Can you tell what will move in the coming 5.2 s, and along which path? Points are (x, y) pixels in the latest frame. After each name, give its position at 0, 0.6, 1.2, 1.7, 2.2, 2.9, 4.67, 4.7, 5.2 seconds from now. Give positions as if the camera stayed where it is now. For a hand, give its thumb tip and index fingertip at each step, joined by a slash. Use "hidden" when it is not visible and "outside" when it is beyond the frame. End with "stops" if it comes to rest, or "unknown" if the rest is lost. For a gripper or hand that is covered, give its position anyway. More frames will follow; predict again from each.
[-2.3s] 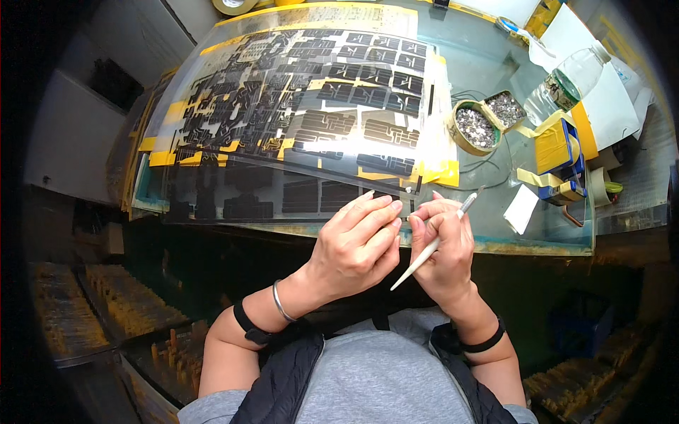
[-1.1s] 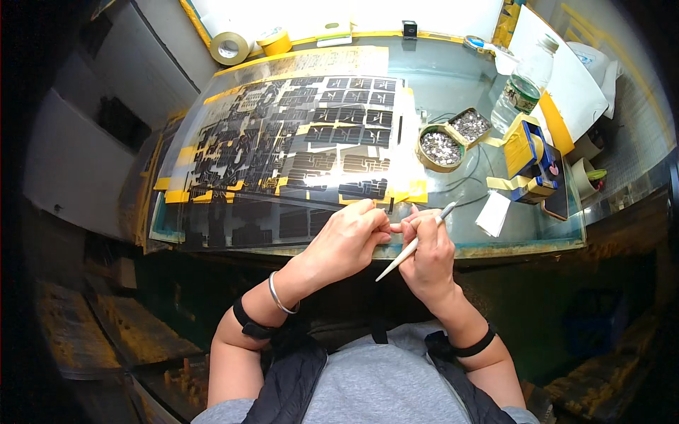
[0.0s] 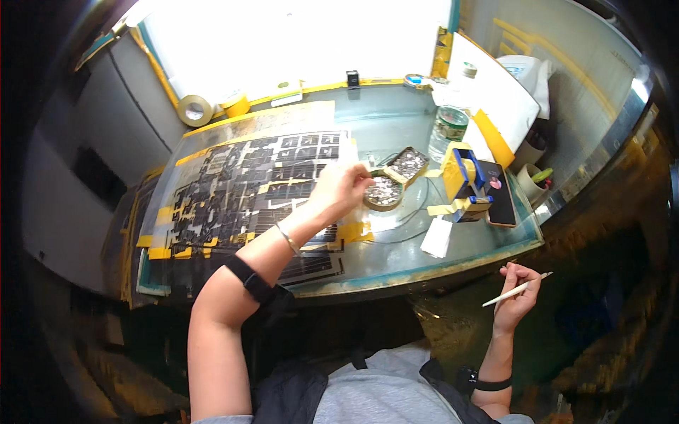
white-handled craft knife: (517, 289) (514, 289) (412, 305) (408, 298) (408, 298) (397, 280) (386, 278) (387, 278) (395, 269)
clear film sheet with black circuit pattern: (255, 191) (255, 191) (269, 210) (267, 214) stops
left hand: (370, 184)/(363, 175) (348, 249)/(349, 226) (350, 296)/(353, 274) (355, 297)/(354, 275) (353, 299)/(354, 279) (360, 280)/(359, 274) (363, 299)/(359, 279) (363, 298)/(359, 279) (363, 275)/(363, 268)
right hand: (512, 268)/(516, 271) (518, 267)/(521, 266) (395, 296)/(387, 285) (385, 293)/(381, 285) (385, 292)/(380, 287) (374, 263)/(370, 257) (373, 262)/(380, 267) (375, 260)/(383, 265) (377, 256)/(386, 259)

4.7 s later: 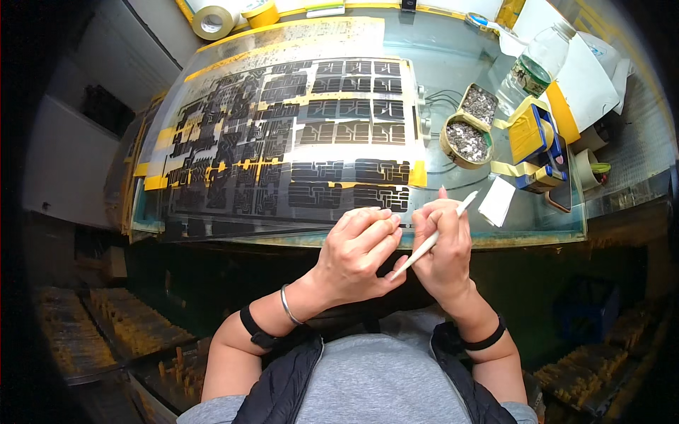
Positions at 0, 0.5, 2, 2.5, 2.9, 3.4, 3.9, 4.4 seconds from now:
white-handled craft knife: (433, 240) (444, 230) (556, 278) (559, 288) (484, 272) (427, 214) (452, 211) (445, 167)
clear film sheet with black circuit pattern: (290, 138) (288, 138) (284, 128) (284, 128) (272, 137) (275, 132) (257, 130) (275, 191)
clear film sheet with black circuit pattern: (282, 153) (282, 153) (282, 153) (282, 153) (282, 153) (282, 153) (246, 151) (271, 198)
left hand: (399, 257)/(399, 234) (404, 229)/(406, 220) (414, 249)/(428, 199) (374, 258)/(368, 197) (384, 250)/(371, 183) (377, 236)/(364, 180) (289, 201)/(299, 177) (307, 319)/(306, 303)
right hand: (422, 213)/(432, 223) (425, 209)/(437, 215) (559, 257)/(560, 266) (566, 267)/(569, 265) (463, 240)/(467, 229) (398, 202)/(404, 196) (423, 184)/(422, 180) (424, 158)/(435, 156)

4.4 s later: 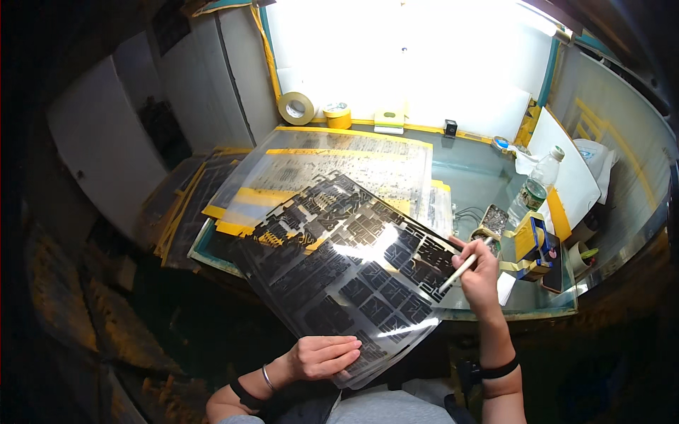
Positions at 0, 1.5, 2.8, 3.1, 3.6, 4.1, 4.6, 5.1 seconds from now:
white-handled craft knife: (467, 264) (453, 338) (453, 316) (453, 316) (453, 317) (446, 313) (463, 309) (554, 352)
clear film sheet with black circuit pattern: (345, 267) (378, 223) (378, 221) (377, 220) (376, 220) (377, 221) (378, 219) (375, 215)
clear film sheet with black circuit pattern: (339, 271) (373, 224) stops
left hand: (352, 364)/(355, 352) (407, 330)/(414, 307) (418, 311)/(419, 304) (418, 309)/(420, 301) (412, 320)/(417, 307) (417, 322)/(418, 310) (418, 313)/(417, 306) (421, 307)/(419, 302)
right hand: (453, 258)/(461, 257) (439, 329)/(438, 322) (424, 316)/(434, 299) (423, 314)/(435, 302) (426, 309)/(432, 301) (430, 300)/(438, 306) (445, 290)/(455, 293) (557, 330)/(559, 335)

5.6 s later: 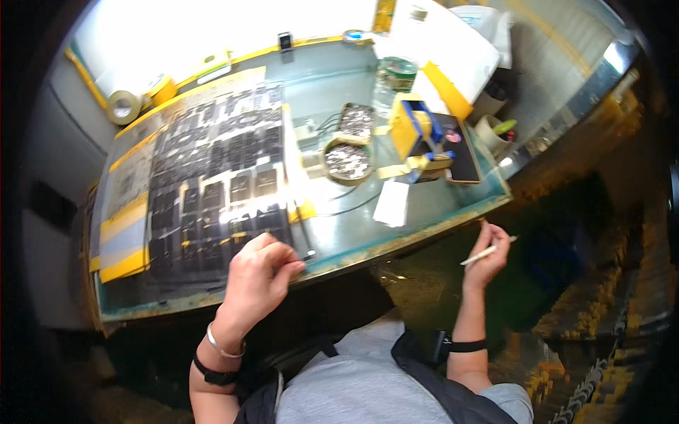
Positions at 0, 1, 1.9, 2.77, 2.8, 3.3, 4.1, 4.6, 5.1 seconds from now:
white-handled craft knife: (489, 250) (331, 261) (384, 249) (367, 282) (366, 283) (360, 290) (354, 258) (357, 257) (346, 261)
left hand: (299, 264)/(290, 262) (291, 262)/(284, 261) (320, 204)/(327, 186) (322, 289)/(311, 262) (321, 288)/(310, 263) (316, 283)/(310, 266) (315, 251)/(309, 245) (316, 283)/(307, 264) (323, 278)/(311, 263)
right hand: (486, 226)/(490, 225) (311, 245)/(304, 236) (364, 227)/(355, 205) (344, 274)/(337, 268) (344, 274)/(337, 269) (336, 272)/(331, 267) (324, 256)/(324, 235) (322, 254)/(324, 244) (324, 245)/(333, 254)

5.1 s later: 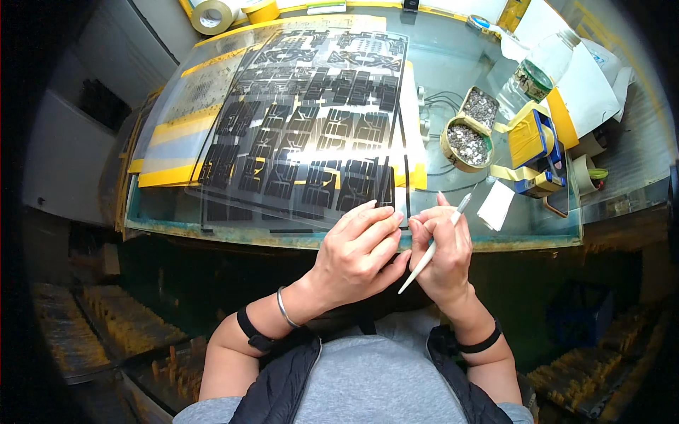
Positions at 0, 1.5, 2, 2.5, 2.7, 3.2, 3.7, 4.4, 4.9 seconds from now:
white-handled craft knife: (434, 245) (543, 285) (424, 225) (484, 234) (481, 232) (445, 219) (431, 204) (425, 259) (454, 234)
clear film sheet with black circuit pattern: (308, 112) (308, 112) (308, 112) (308, 112) (308, 112) (308, 112) (291, 113) (266, 155) (261, 173)
clear film sheet with black circuit pattern: (314, 121) (310, 113) (311, 116) (309, 116) (309, 116) (309, 116) (306, 119) (261, 153) (254, 173)
left hand: (402, 253)/(398, 234) (400, 221)/(400, 213) (398, 222)/(408, 213) (468, 137)/(459, 124) (461, 125)/(456, 116) (267, 238)/(267, 241) (210, 242)/(235, 262) (185, 253)/(178, 250) (168, 262)/(167, 248)
right hand: (416, 220)/(425, 233) (552, 267)/(558, 261) (423, 205)/(428, 193) (463, 206)/(479, 206) (459, 204)/(473, 202) (415, 204)/(433, 195) (394, 202)/(426, 197) (381, 254)/(399, 248) (426, 215)/(440, 217)

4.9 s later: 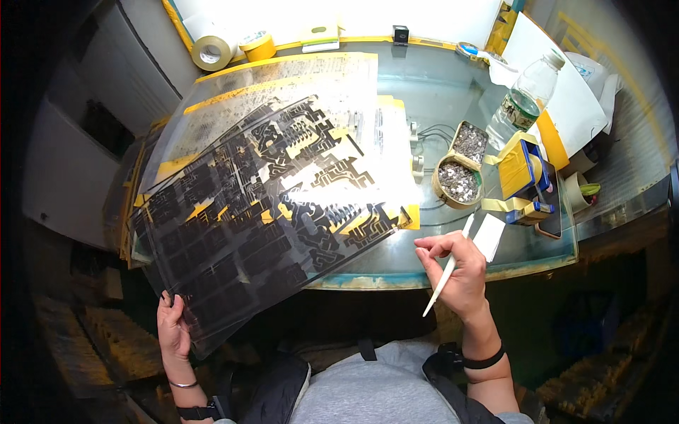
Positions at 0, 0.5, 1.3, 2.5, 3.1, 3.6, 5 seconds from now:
white-handled craft knife: (449, 268) (450, 271) (450, 267) (445, 300) (435, 307) (441, 279) (430, 273)
clear film sheet with black circuit pattern: (265, 212) (276, 214) (280, 179) (294, 170) stops
clear film sheet with black circuit pattern: (258, 210) (266, 212) (274, 208) (289, 195) stops
left hand: (177, 295)/(177, 282) (176, 295)/(174, 285) (164, 215)/(169, 215) (386, 292)/(391, 265) (386, 293)/(390, 270) (393, 266)/(393, 258) (389, 278)/(391, 265)
right hand: (422, 252)/(435, 253) (419, 255)/(431, 256) (420, 252)/(433, 251) (423, 287)/(420, 282) (416, 289)/(414, 286) (417, 256)/(416, 245) (414, 251)/(423, 260)

